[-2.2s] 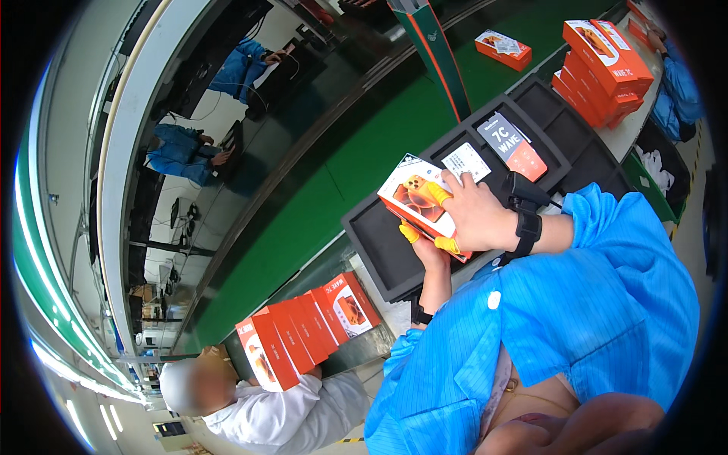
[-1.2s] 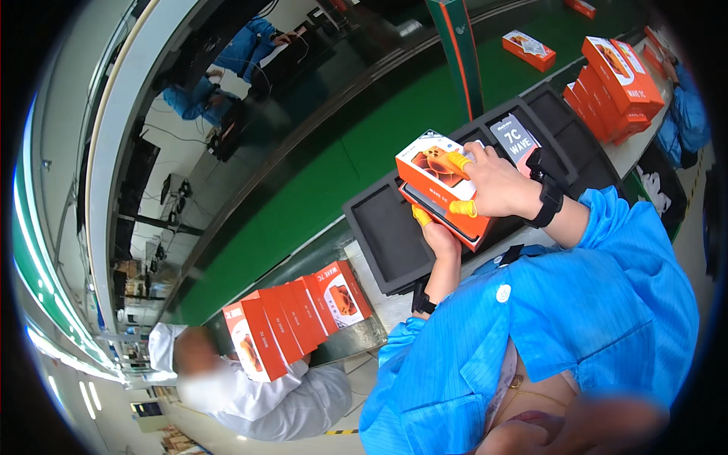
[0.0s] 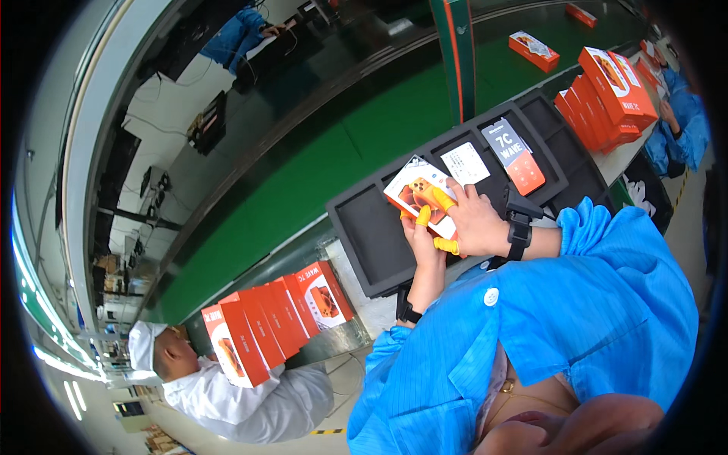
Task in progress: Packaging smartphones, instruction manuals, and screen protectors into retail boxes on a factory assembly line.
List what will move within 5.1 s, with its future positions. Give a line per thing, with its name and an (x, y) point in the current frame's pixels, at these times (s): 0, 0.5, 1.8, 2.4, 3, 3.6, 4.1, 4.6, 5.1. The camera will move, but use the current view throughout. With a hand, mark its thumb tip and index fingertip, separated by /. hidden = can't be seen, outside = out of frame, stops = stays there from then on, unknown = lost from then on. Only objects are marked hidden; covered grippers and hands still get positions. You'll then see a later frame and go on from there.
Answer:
orange and white phone box lid: (425, 199) (349, 101) (340, 161) (430, 109) stops
white barcode label: (465, 165) (465, 165) (465, 165) (465, 165) (460, 168) (362, 128) (379, 120) (454, 97) (454, 97)
left hand: (426, 206)/(412, 195) (315, 124)/(320, 117) (316, 165)/(318, 167) (408, 130)/(391, 117) (449, 179)/(438, 154) (357, 136)/(338, 131) (363, 125)/(349, 123) (444, 197)/(459, 184) (447, 254)/(497, 236)
right hand: (446, 240)/(446, 198) (473, 233)/(468, 206) (470, 239)/(465, 226) (472, 232)/(465, 213) (459, 174)/(463, 156) (488, 196)/(493, 168) (489, 214)/(488, 194) (474, 219)/(467, 182) (470, 251)/(461, 247)

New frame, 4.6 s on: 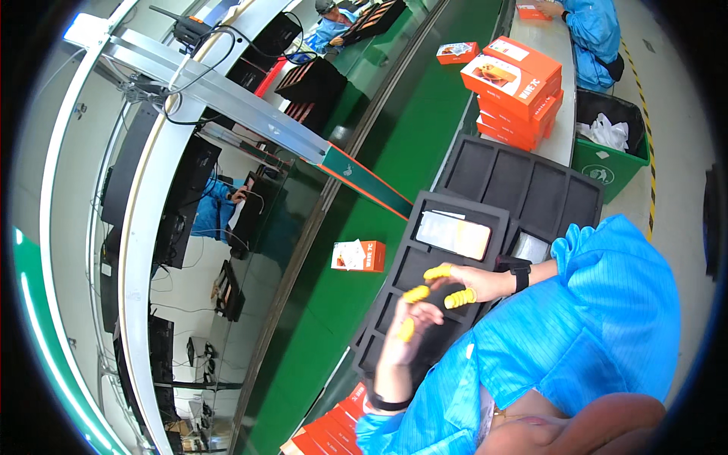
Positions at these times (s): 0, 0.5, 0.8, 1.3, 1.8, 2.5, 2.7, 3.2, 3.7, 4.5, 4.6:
orange and white phone box lid: hidden (373, 410) (373, 410) (378, 401) (380, 394) (434, 353) (412, 331) (408, 329) (399, 218) (508, 195) (508, 195)
orange phone box base: hidden hidden hidden hidden hidden hidden hidden hidden (397, 347) (414, 327) (414, 327)
left hand: (403, 313)/(419, 286) (424, 352)/(467, 310) (382, 359)/(407, 333) (394, 399)/(378, 412) (405, 393)/(388, 408) (434, 384)/(402, 351) (401, 368)/(375, 349) (418, 354)/(406, 329) (395, 368)/(389, 341) (401, 350)/(399, 331) (402, 348)/(400, 330)
right hand: (444, 307)/(428, 279) (448, 337)/(442, 335) (455, 293)/(445, 277) (467, 261)/(457, 242) (465, 286)/(453, 266) (473, 335)/(425, 323) (451, 342)/(414, 300) (434, 344)/(407, 294) (435, 235)/(416, 176) (477, 210)/(476, 194) (475, 219)/(475, 203)

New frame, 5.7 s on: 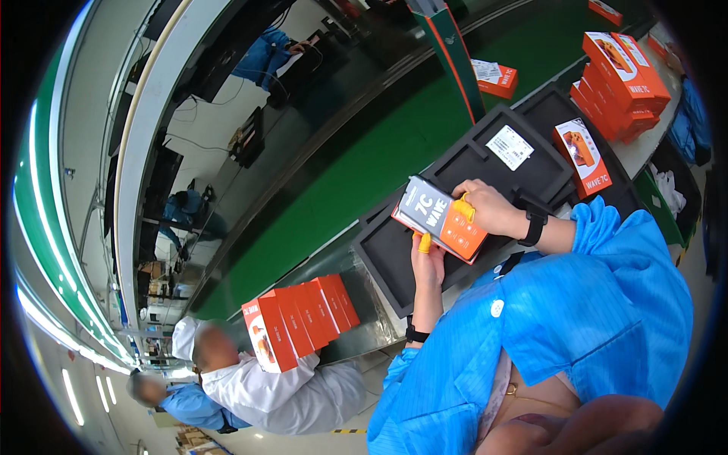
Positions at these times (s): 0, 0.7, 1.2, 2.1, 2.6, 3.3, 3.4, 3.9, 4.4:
orange and white phone box lid: (581, 156) (581, 156) (582, 155) (435, 193) (435, 200) (590, 158) stops
orange phone box base: (437, 230) (438, 222) (440, 222) (439, 230) (444, 232) (445, 220) stops
right hand: (465, 203)/(460, 201) (465, 204)/(463, 187) (565, 157)/(581, 141) (470, 228)/(476, 189) (473, 228)/(471, 185) (599, 162)/(610, 141) (588, 137)/(597, 111) (453, 218)/(449, 191) (476, 194)/(473, 157)

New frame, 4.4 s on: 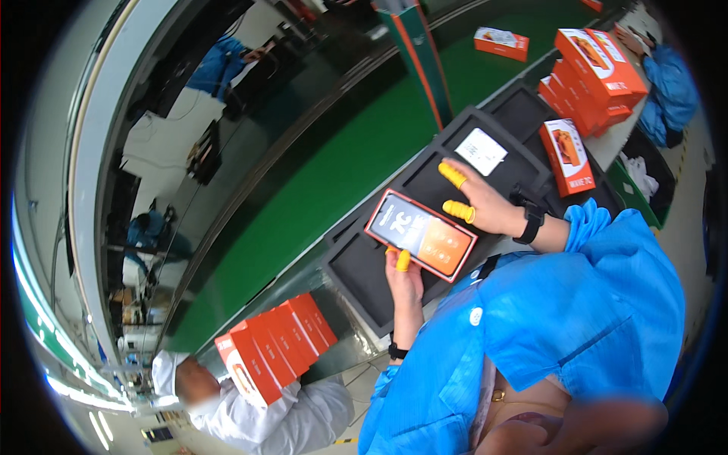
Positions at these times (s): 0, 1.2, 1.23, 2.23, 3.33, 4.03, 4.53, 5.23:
orange and white phone box lid: (566, 156) (408, 225) (410, 224) (408, 232) (431, 218) (412, 218) (410, 218) (321, 191)
white barcode label: (481, 151) (481, 151) (481, 151) (481, 151) (481, 151) (479, 154) (416, 210) (325, 201)
left hand: (402, 248)/(399, 235) (391, 242)/(397, 228) (388, 244)/(397, 229) (397, 244)/(397, 233) (434, 250)/(427, 232) (417, 249)/(415, 238) (418, 251)/(414, 239) (331, 231)/(337, 220)
right hand: (448, 205)/(442, 165) (423, 257)/(436, 211) (424, 258)/(435, 213) (424, 268)/(426, 221) (424, 199)/(424, 188) (489, 158)/(468, 135) (414, 197)/(410, 176) (466, 225)/(462, 198)

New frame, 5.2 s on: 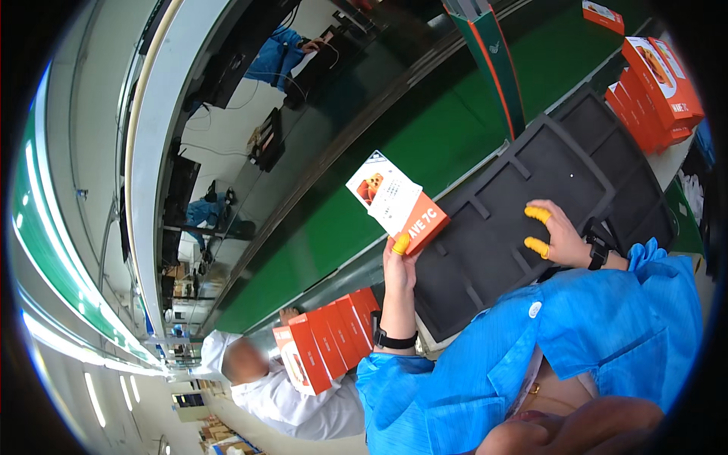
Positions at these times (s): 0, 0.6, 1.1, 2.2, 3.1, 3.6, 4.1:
orange and white phone box lid: (397, 202) (398, 166) (403, 162) (443, 144) stops
white barcode label: (395, 202) (393, 166) (420, 143) (409, 152) (479, 165) stops
black foam tray: (506, 227) (506, 227) (506, 227) (506, 227) (520, 235) (617, 158) (619, 161)
left hand: (399, 232)/(404, 220) (391, 184)/(397, 181) (404, 167)/(385, 158) (408, 150)/(384, 150) (363, 291)/(343, 285) (420, 276)/(390, 277) (419, 282)/(404, 278)
right hand: (530, 239)/(529, 211) (529, 265)/(523, 246) (527, 259)/(522, 243) (531, 262)/(524, 249) (550, 284)/(548, 267) (608, 227)/(621, 217) (610, 194)/(613, 187)

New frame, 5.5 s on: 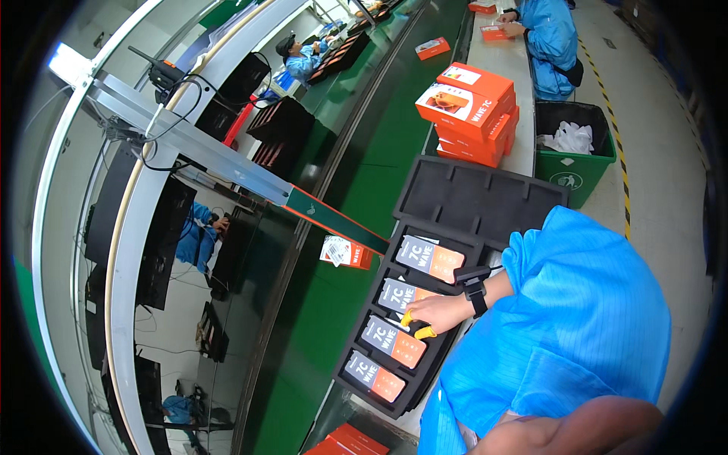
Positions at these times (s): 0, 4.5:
right hand: (418, 335)/(405, 323) (464, 216)/(470, 178)

